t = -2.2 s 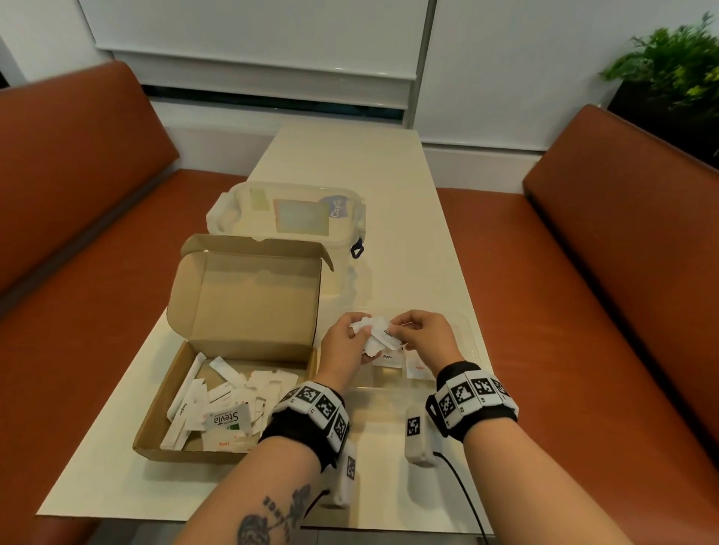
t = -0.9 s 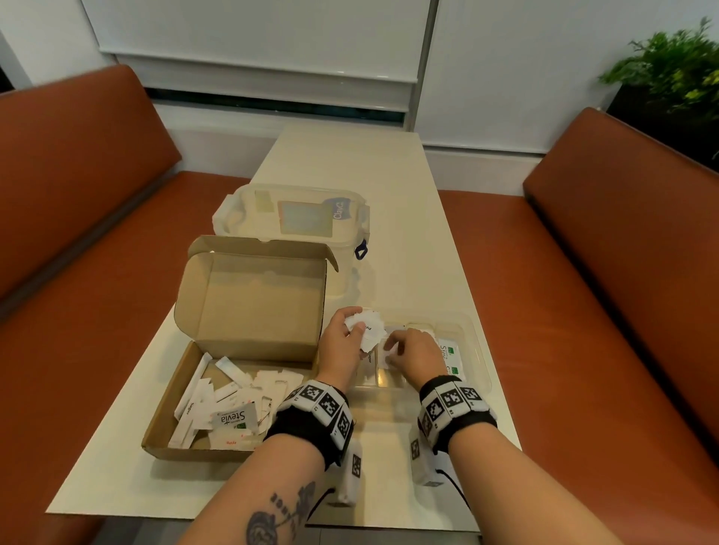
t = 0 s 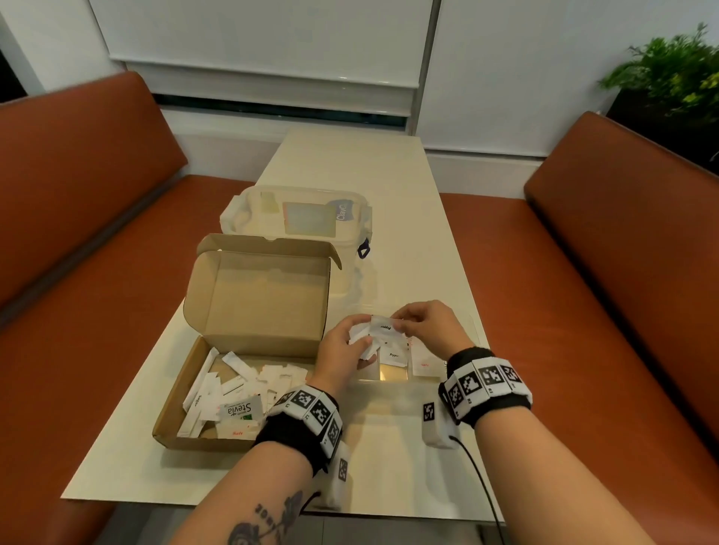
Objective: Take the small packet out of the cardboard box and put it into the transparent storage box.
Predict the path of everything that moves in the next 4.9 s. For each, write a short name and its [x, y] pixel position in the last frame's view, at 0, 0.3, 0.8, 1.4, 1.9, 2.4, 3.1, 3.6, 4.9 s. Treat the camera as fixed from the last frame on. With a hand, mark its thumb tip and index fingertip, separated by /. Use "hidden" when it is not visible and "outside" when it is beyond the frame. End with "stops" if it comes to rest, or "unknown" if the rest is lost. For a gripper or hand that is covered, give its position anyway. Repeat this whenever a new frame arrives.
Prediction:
small white pepper packet: [383, 328] [385, 336] [383, 331] [391, 341] [389, 344] [387, 345] hidden hidden hidden
left hand: [368, 337]/[374, 320] [371, 337]/[379, 331] [372, 334]/[375, 327] [358, 333]/[361, 321] [358, 334]/[363, 321] [362, 334]/[367, 322] [378, 348]/[380, 322] [383, 347]/[382, 326] [355, 333]/[356, 322]
right hand: [395, 323]/[391, 323] [398, 332]/[390, 333] [386, 341]/[392, 340] [396, 343]/[386, 342] [406, 353]/[396, 357] [397, 345]/[392, 347] [380, 338]/[382, 314] [387, 329]/[391, 331] [406, 333]/[400, 342]

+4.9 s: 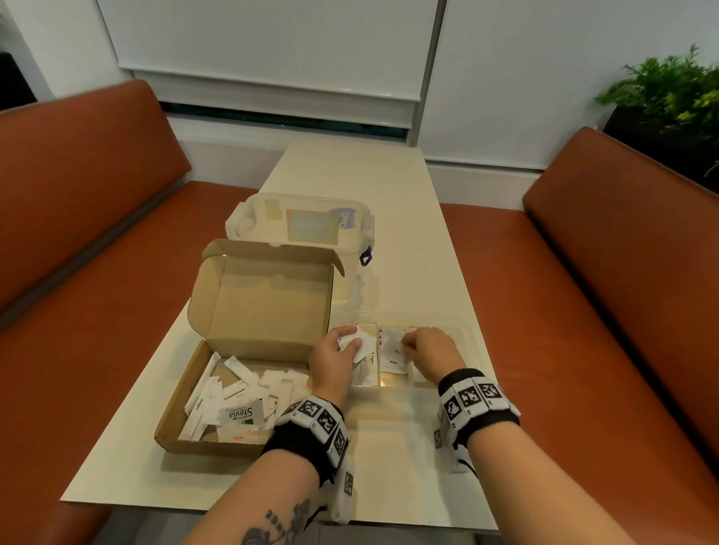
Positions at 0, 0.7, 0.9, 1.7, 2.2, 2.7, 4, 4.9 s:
bunch of small white packets: [358, 345] [358, 346] [358, 346] [374, 343] [377, 350] [368, 346] [371, 342] [378, 346]
left hand: [357, 340]/[358, 329] [359, 341]/[359, 331] [359, 340]/[359, 330] [368, 354]/[381, 333] [376, 337]/[380, 336] [364, 335]/[368, 331] [361, 330]/[373, 330] [378, 340]/[385, 332]
right hand: [407, 340]/[401, 349] [399, 355]/[396, 354] [398, 354]/[395, 352] [383, 339]/[387, 338] [385, 335]/[382, 335] [402, 344]/[405, 348] [368, 345]/[384, 344] [388, 330]/[387, 327]

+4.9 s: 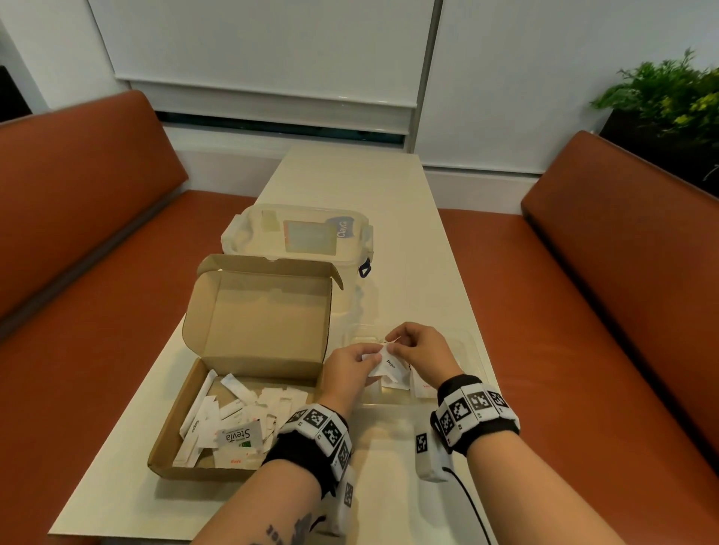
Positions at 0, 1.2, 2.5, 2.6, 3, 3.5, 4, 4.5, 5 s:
small white pepper packet: hidden hidden hidden hidden hidden [385, 350] [392, 365] [393, 370] hidden
left hand: [379, 354]/[385, 347] [364, 352]/[365, 341] [369, 347]/[376, 334] [368, 346]/[375, 334] [380, 345]/[380, 342] [367, 351]/[371, 348] [357, 352]/[361, 340] [359, 353]/[364, 339] [364, 339]/[363, 331]
right hand: [389, 345]/[388, 341] [403, 374]/[396, 375] [393, 355]/[396, 353] [399, 350]/[401, 349] [393, 352]/[395, 347] [393, 349]/[395, 347] [398, 369]/[393, 366] [399, 370]/[400, 369] [387, 347]/[389, 346]

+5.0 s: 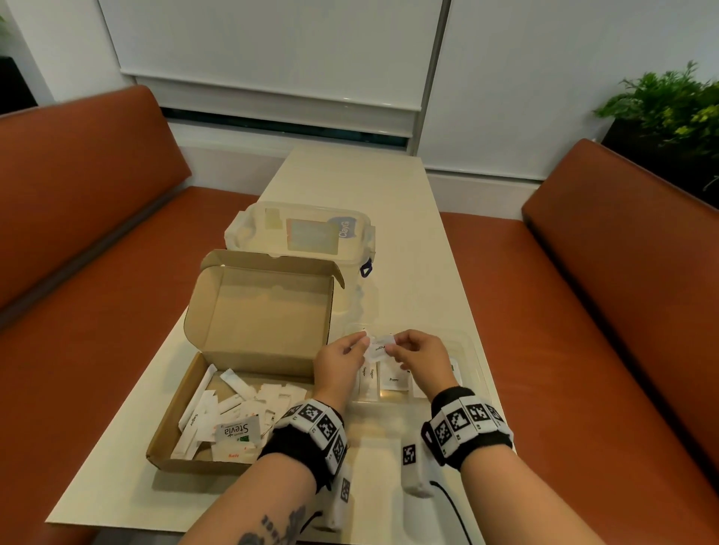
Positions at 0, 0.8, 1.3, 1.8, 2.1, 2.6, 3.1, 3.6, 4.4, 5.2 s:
bunch of small white packets: [377, 347] [357, 348] [355, 352] [355, 352] [360, 341] [380, 332] [377, 347] [391, 368] hidden hidden
left hand: [364, 337]/[363, 330] [363, 339]/[363, 335] [357, 349]/[360, 338] [358, 351]/[362, 339] [357, 344]/[355, 317] [380, 336]/[374, 319] [372, 336]/[372, 338] [368, 334]/[366, 327] [324, 306]/[326, 309] [172, 385]/[184, 385]
right hand: [386, 346]/[389, 345] [392, 352]/[392, 351] [393, 373]/[392, 373] [402, 374]/[399, 374] [387, 344]/[390, 361] [388, 338]/[392, 342] [383, 350]/[387, 348] [401, 372]/[395, 375] [362, 347]/[369, 349] [262, 438]/[283, 378]

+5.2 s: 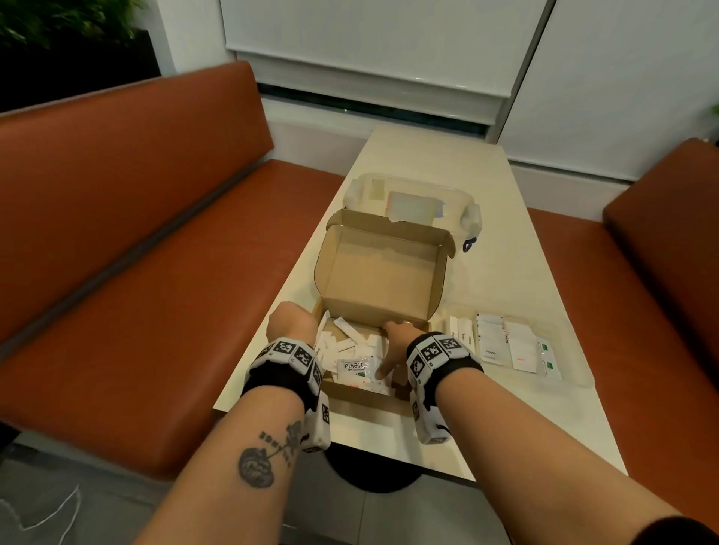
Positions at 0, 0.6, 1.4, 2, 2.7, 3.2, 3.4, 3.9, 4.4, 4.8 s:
bunch of white sachets and sticks: [368, 351] [361, 360] [360, 359] [390, 313] [452, 316] [485, 344] [481, 338] [466, 332] stops
left hand: [301, 321]/[307, 323] [301, 319]/[305, 322] [296, 319]/[296, 321] [403, 281]/[385, 280] [474, 306]/[472, 299] [520, 340]/[521, 331] [512, 338]/[515, 325] [494, 324]/[496, 311] [489, 322]/[490, 307] [488, 323]/[488, 308]
right hand: [374, 378]/[387, 332] [359, 378]/[364, 356] [367, 377]/[374, 365] [388, 328]/[393, 326] [528, 310]/[523, 323] [548, 313]/[542, 326] [532, 317]/[532, 321] [537, 341]/[542, 340] [529, 349]/[523, 350] [532, 358]/[529, 346]

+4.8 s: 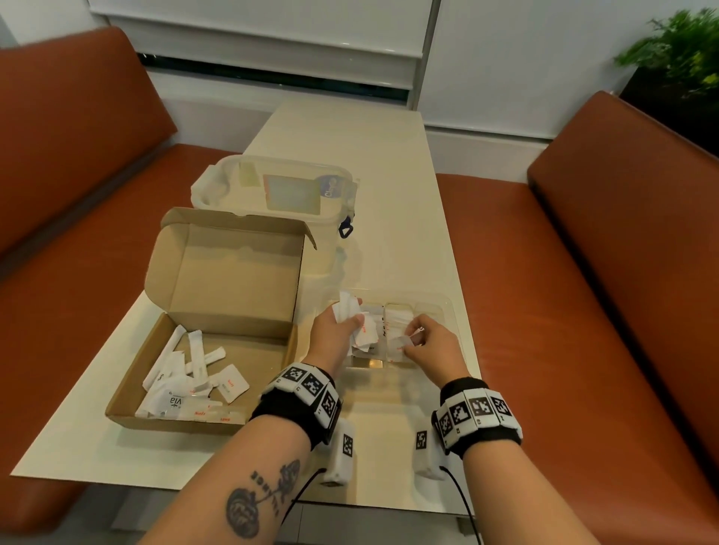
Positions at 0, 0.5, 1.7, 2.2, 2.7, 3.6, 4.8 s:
white sachet with orange print: hidden hidden hidden [384, 307] [392, 331] [396, 342] hidden
left hand: [360, 317]/[361, 300] [361, 317]/[362, 300] [365, 316]/[367, 302] [370, 316]/[370, 303] [364, 314]/[365, 300] [363, 313]/[362, 300] [369, 310]/[377, 309]
right hand: [410, 348]/[404, 337] [408, 347]/[410, 342] [369, 325]/[381, 334] [386, 308]/[390, 318] [395, 325]/[401, 321] [404, 352]/[404, 352] [376, 318]/[382, 322]

